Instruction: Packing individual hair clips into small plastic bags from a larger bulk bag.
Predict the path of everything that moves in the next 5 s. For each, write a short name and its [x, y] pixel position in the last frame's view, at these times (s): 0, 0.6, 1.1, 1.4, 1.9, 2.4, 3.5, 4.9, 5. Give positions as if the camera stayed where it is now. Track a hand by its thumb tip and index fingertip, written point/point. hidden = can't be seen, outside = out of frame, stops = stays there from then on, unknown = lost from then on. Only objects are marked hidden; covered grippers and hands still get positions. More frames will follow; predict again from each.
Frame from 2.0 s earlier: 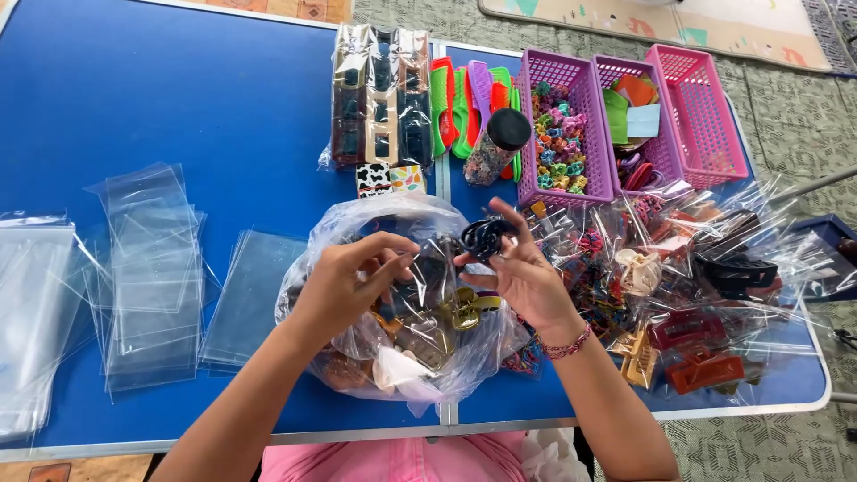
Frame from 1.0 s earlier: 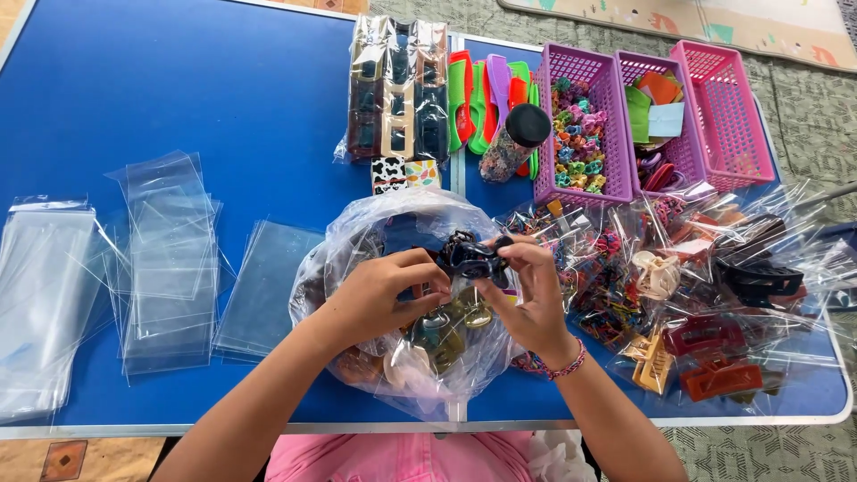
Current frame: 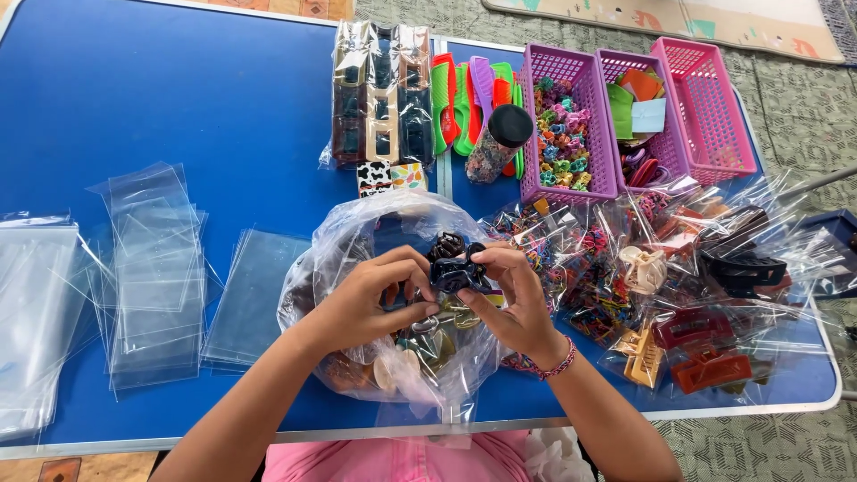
dark navy flower hair clip: [457, 273] [470, 260] [465, 258] [460, 270] [465, 263] [459, 275] [464, 263] [484, 256] [471, 264]
small clear plastic bag: [439, 361] [437, 361] [435, 361] [437, 359] [430, 360] [426, 357] [417, 357] stops
left hand: [435, 305]/[434, 300] [438, 307]/[439, 303] [443, 316]/[449, 309] [439, 306]/[440, 298] stops
right hand: [464, 292]/[476, 263] [479, 273]/[494, 247] [477, 271]/[487, 241] [468, 283]/[480, 250] [476, 271]/[481, 242] [472, 287]/[478, 256] [480, 279]/[482, 246] [503, 272]/[504, 237] [488, 276]/[491, 243]

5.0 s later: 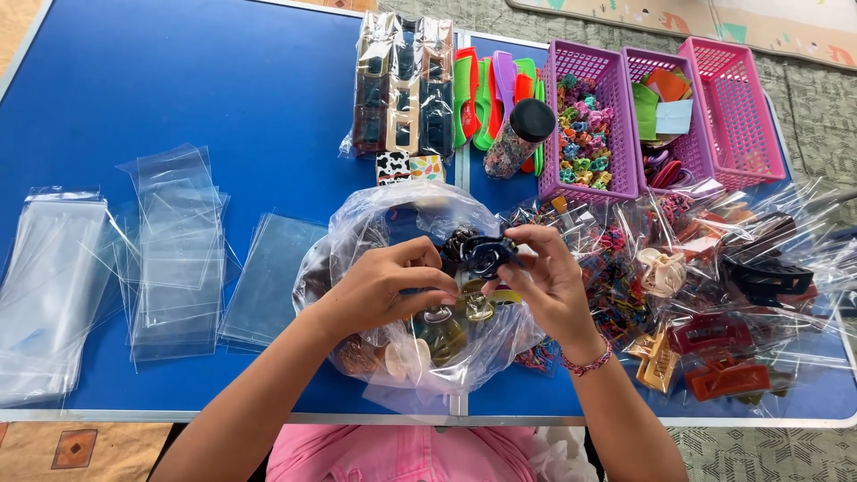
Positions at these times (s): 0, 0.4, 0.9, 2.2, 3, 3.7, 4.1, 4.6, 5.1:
dark navy flower hair clip: [487, 256] [474, 266] [465, 280] [474, 288] [469, 280] [467, 283] [465, 286] [462, 301] [466, 292]
small clear plastic bag: [423, 345] [425, 344] [423, 342] [441, 330] [438, 337] stops
left hand: [451, 294]/[460, 292] [446, 288]/[455, 284] [450, 287]/[448, 276] [446, 322]/[471, 256] [455, 309]/[465, 258] [456, 298]/[473, 245] [449, 295]/[463, 271] stops
right hand: [505, 269]/[509, 236] [489, 281]/[496, 249] [462, 316]/[476, 261] [468, 309]/[486, 308] [474, 288]/[476, 262] [473, 295]/[469, 274] [481, 295]/[478, 270] [479, 290]/[476, 282] [492, 288]/[487, 288]

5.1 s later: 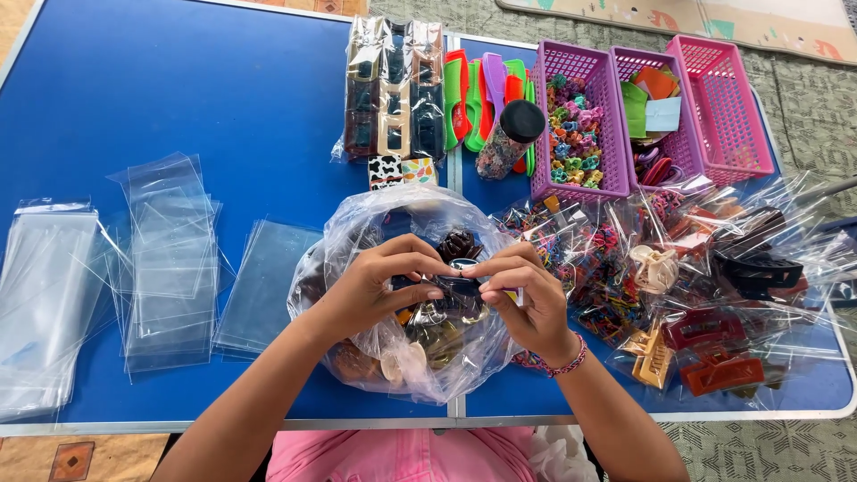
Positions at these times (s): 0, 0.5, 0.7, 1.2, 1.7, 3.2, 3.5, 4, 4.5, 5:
dark navy flower hair clip: [459, 293] [460, 314] [457, 317] [438, 326] [438, 325] [460, 282] [450, 290] [441, 292] [433, 293] [429, 300]
small clear plastic bag: [439, 337] [447, 348] [434, 354] [406, 373] [419, 354] [441, 275] [463, 292] [466, 298] [463, 302] [462, 308]
left hand: [444, 291]/[453, 275] [451, 299]/[457, 296] [447, 302]/[448, 305] [440, 287]/[440, 290] [446, 294]/[445, 295] [431, 286]/[442, 249] [440, 313]/[457, 260] [441, 311]/[458, 260] [445, 320]/[460, 262] [453, 324]/[468, 269]
right hand: [485, 288]/[480, 288] [484, 294]/[481, 297] [480, 301]/[475, 303] [464, 310]/[467, 314] [465, 333]/[461, 317] [485, 287]/[497, 225] [471, 300]/[469, 259] [465, 299]/[467, 272] [465, 296]/[470, 278] [463, 293]/[474, 283]

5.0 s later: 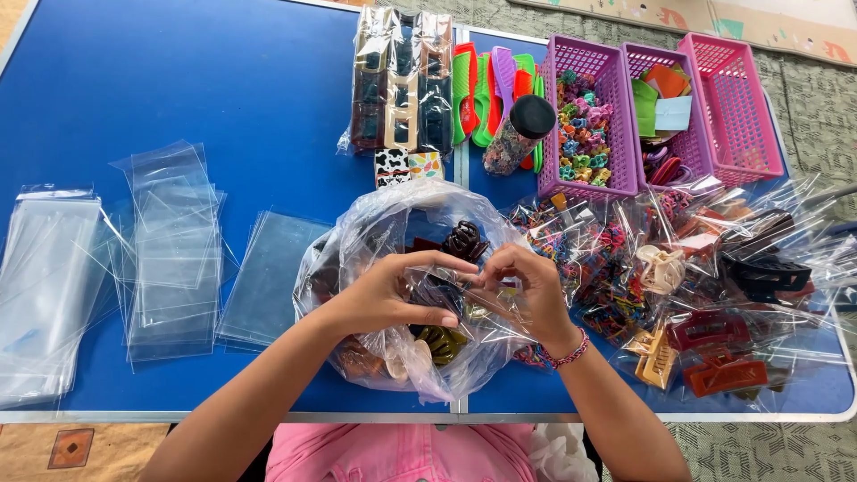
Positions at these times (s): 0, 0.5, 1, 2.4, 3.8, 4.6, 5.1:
dark navy flower hair clip: [435, 295] [434, 301] [443, 279] [437, 248] [468, 285] [471, 276] [460, 286]
small clear plastic bag: [469, 304] [471, 311] [485, 293] [468, 232] [482, 260] [471, 263] [464, 263]
left hand: [460, 319]/[476, 264] [467, 332]/[485, 280] [463, 311]/[471, 258] [441, 277]/[438, 236] [453, 319]/[453, 271] [447, 271]/[442, 268] [457, 281]/[464, 257]
right hand: [469, 289]/[481, 279] [469, 281]/[488, 290] [480, 274]/[494, 271] [512, 261]/[538, 209] [508, 262]/[510, 252] [511, 245]/[508, 247] [486, 259]/[487, 258]

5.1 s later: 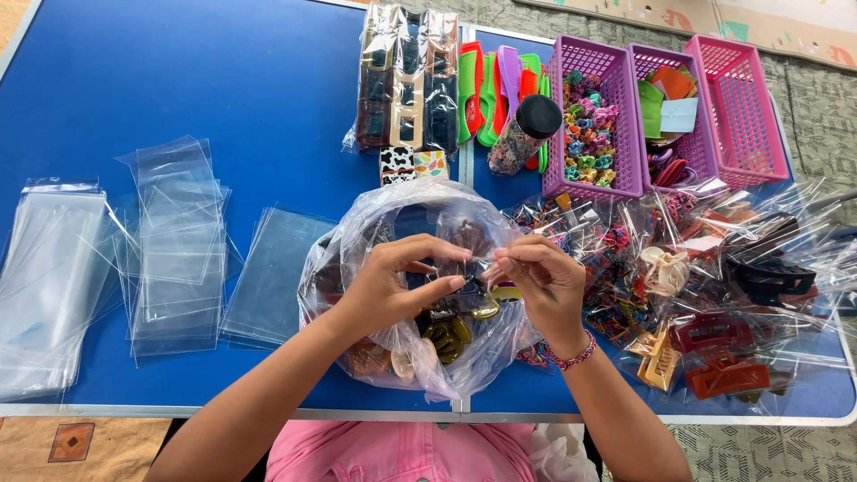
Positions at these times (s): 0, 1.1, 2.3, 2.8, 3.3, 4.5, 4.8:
dark navy flower hair clip: [466, 285] [444, 273] [457, 286] [454, 293] [462, 297] [449, 304] [447, 301]
small clear plastic bag: [470, 262] [452, 261] [465, 268] [465, 274] [471, 287] [460, 288] [451, 285]
left hand: [463, 280]/[470, 257] [443, 248]/[439, 245] [477, 308]/[484, 266] [460, 272]/[467, 267] [478, 307]/[486, 286] [448, 260]/[451, 258] [439, 252]/[440, 254]
right hand: [492, 259]/[493, 258] [479, 290]/[483, 276] [489, 264]/[489, 266] [497, 262]/[500, 270] [479, 287]/[481, 279] [505, 263]/[506, 248] [469, 326]/[464, 244]

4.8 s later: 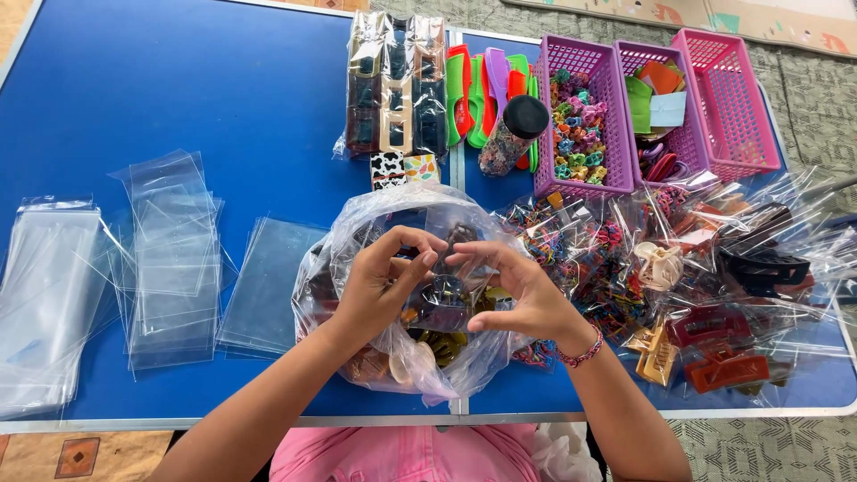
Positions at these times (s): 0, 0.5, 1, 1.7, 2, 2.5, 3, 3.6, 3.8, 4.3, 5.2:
dark navy flower hair clip: [441, 303] [447, 288] [445, 289] [451, 292] [450, 295] [458, 295] [459, 300] [447, 299] stops
left hand: [431, 254]/[431, 256] [429, 263]/[423, 246] [452, 278]/[455, 258] [450, 270]/[456, 258] [450, 264]/[450, 266] [437, 257]/[453, 248] [419, 254]/[428, 244] [447, 271]/[459, 261] [453, 279]/[465, 272] [451, 272]/[464, 266] [448, 272]/[461, 270]
right hand: [463, 327]/[455, 245] [463, 309]/[460, 247] [466, 302]/[463, 253] [488, 263]/[485, 252] [489, 261]/[490, 251] [498, 257]/[499, 248] [500, 260]/[501, 248] [481, 275]/[483, 256] [484, 267]/[484, 255] [484, 272]/[486, 262] [492, 264]/[492, 250]

